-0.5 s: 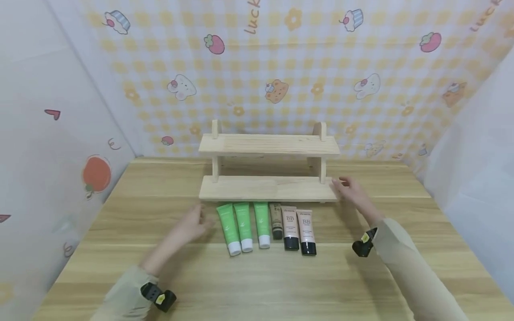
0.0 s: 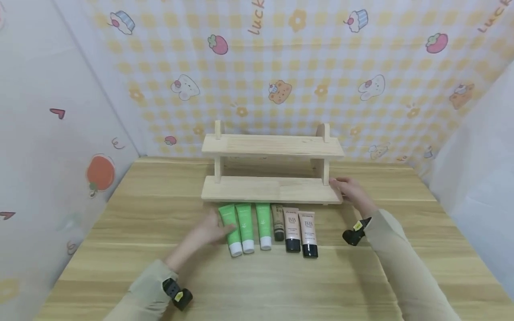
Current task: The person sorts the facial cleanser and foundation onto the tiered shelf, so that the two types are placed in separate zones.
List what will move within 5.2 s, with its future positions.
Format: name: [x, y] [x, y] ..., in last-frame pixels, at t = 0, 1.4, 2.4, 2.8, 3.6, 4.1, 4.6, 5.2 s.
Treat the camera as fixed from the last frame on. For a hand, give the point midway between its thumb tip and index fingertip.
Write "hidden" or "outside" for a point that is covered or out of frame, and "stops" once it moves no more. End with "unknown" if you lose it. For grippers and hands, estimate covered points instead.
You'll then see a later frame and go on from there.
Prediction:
green facial cleanser tube with white cap: [231, 230] [230, 226] [253, 197] [264, 187] [286, 159] [301, 143] [310, 125] [315, 124]
left hand: [226, 224] [228, 234] [251, 200] [262, 190] [284, 162] [299, 145] [308, 127] [313, 126]

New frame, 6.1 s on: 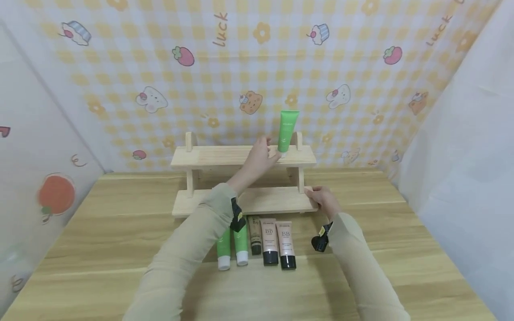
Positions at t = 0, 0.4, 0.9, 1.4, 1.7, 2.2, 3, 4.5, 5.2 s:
green facial cleanser tube with white cap: [224, 244] [224, 244] [224, 244] [224, 244] [224, 244] [224, 244] [220, 240] [216, 248] [222, 234]
left hand: [273, 146] [262, 152] [248, 165] [233, 181] [224, 194] [215, 223] [223, 241] [217, 254] [221, 238]

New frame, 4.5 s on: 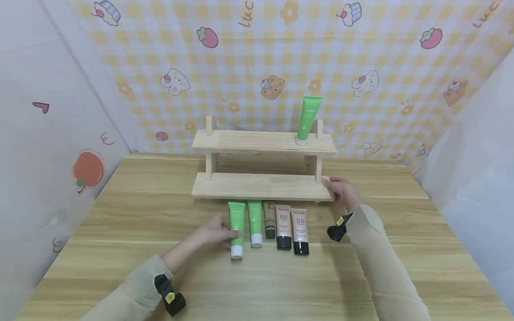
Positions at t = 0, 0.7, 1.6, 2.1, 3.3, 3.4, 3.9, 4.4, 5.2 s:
green facial cleanser tube with white cap: [237, 229] [242, 216] [252, 182] [258, 169] [267, 127] [267, 126] [267, 120] stops
left hand: [234, 237] [238, 222] [248, 188] [253, 174] [264, 132] [264, 130] [263, 123] [264, 122] [260, 126]

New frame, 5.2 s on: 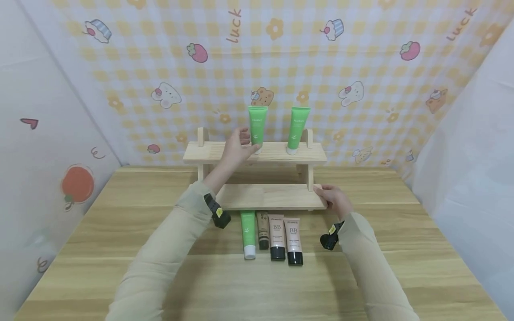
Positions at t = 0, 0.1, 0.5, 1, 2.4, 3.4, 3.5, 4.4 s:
left hand: [250, 136] [249, 138] [244, 151] [237, 167] [242, 221] [250, 230] [252, 232] [246, 244]

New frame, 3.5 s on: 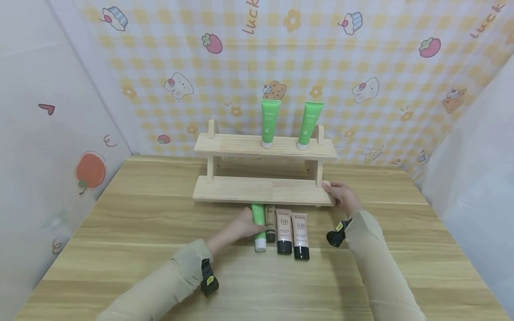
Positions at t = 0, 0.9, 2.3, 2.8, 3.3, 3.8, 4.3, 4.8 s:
green facial cleanser tube with white cap: [259, 226] [254, 233] [241, 203] [234, 182] [228, 162] [224, 139] [221, 123] [220, 121]
left hand: [260, 226] [254, 237] [238, 205] [230, 185] [223, 165] [220, 142] [216, 125] [216, 123]

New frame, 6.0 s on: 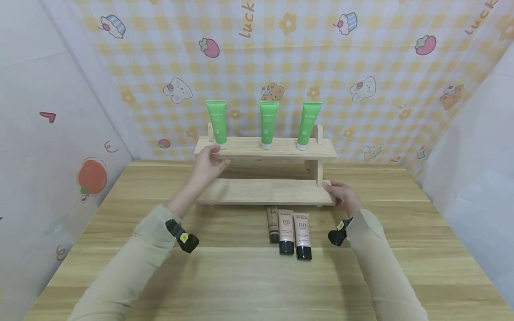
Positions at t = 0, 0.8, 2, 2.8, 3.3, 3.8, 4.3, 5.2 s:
small brown foundation tube with black cap: [273, 225] [273, 225] [273, 225] [274, 225] [272, 231] [285, 211] [296, 195] [306, 174]
left hand: [220, 154] [239, 173] [268, 223] [273, 229] [271, 238] [284, 221] [295, 203] [306, 178]

